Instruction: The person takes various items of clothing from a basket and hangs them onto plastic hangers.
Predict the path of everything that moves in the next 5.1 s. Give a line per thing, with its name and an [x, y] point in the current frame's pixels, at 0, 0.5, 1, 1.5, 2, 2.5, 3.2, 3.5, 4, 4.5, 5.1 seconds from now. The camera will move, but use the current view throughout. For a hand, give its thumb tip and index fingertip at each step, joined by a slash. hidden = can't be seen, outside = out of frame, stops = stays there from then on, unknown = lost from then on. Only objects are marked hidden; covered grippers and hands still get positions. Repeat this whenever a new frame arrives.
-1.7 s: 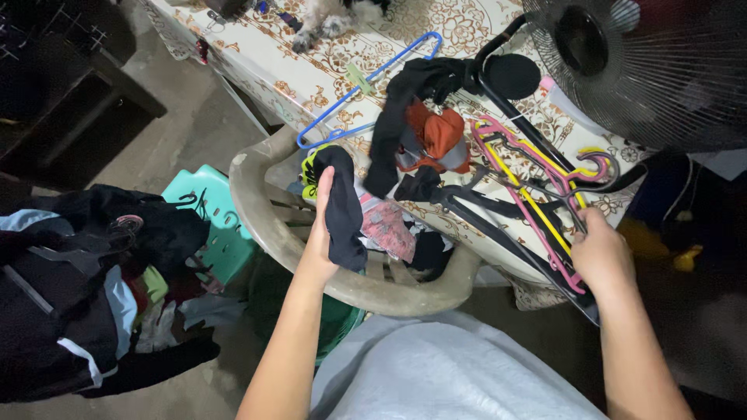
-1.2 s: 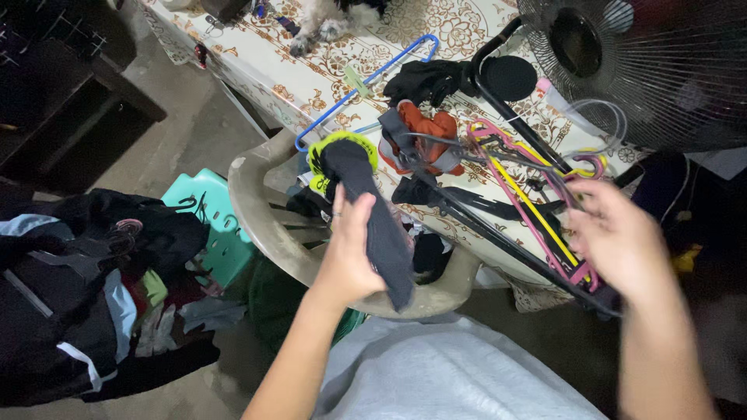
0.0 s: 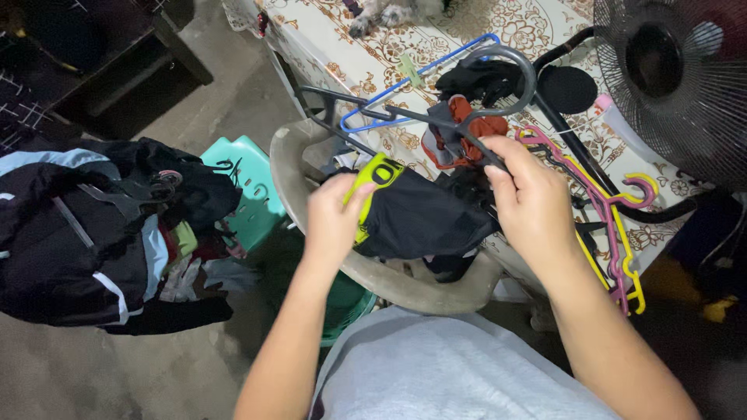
black underwear with neon yellow waistband: [414, 213] [383, 172] [386, 204] [370, 193] [403, 223] [387, 202] [413, 215] [457, 261] [543, 282] [533, 265] [429, 258]
dark gray plastic hanger: [438, 134] [462, 111] [417, 145] [410, 137] [380, 176] [392, 157] [411, 146] [432, 178] [561, 205] [569, 190] [413, 122]
orange briefs with gray waistband: [465, 132] [465, 132] [465, 132] [465, 132] [465, 132] [465, 132] [465, 132] [465, 132] [465, 132] [551, 63] [332, 235]
left hand: [373, 187]/[364, 185] [324, 184]/[313, 173] [425, 185]/[429, 181] [454, 232]/[452, 210] [477, 177]/[472, 173] [463, 223]/[463, 222] [488, 234]/[493, 224] [451, 238]/[431, 214] [449, 180]/[440, 177] [440, 42]/[451, 46] [346, 166]/[362, 125]
right hand: [487, 171]/[484, 144] [502, 162]/[503, 133] [465, 178]/[463, 152] [464, 177]/[461, 151] [437, 199]/[429, 177] [458, 184]/[449, 158] [473, 178]/[466, 152] [488, 208]/[483, 185] [594, 253]/[600, 229] [588, 237]/[588, 222] [406, 189]/[408, 173]

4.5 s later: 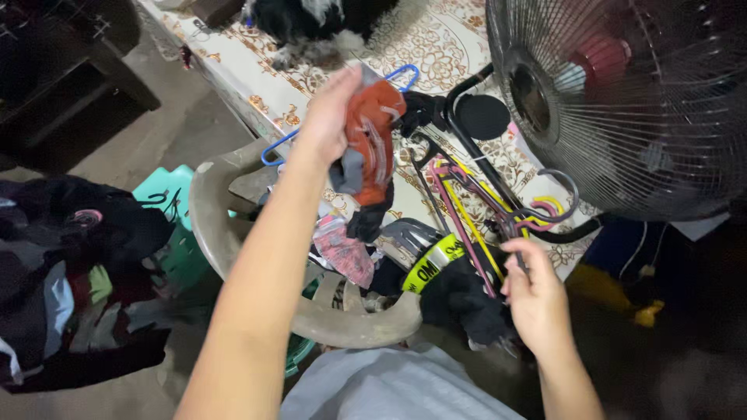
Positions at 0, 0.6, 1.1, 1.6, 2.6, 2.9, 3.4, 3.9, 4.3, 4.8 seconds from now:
black underwear with neon yellow waistband: [461, 292] [352, 294] [338, 280] [318, 254] [299, 291] [299, 288] [289, 296] [291, 293] [292, 291] [249, 376]
dark gray plastic hanger: [490, 216] [327, 159] [335, 179] [329, 174] [297, 213] [295, 211] [282, 212] [290, 212] [282, 215] [186, 293]
orange briefs with gray waistband: [369, 138] [181, 307] [58, 374] [106, 371] outside outside outside outside outside outside
left hand: [358, 75]/[371, 78] [252, 209]/[270, 166] [82, 279]/[91, 237] [132, 295]/[123, 237] outside outside outside [129, 341]/[138, 325] [101, 358]/[120, 336] [68, 333]/[106, 304]
right hand: [509, 262]/[509, 246] [326, 226]/[329, 208] [347, 241]/[340, 226] [339, 224]/[329, 220] [297, 274]/[303, 269] [298, 272]/[305, 266] [292, 274]/[297, 266] [300, 271]/[302, 266] [294, 272]/[294, 267] [250, 349]/[240, 342]

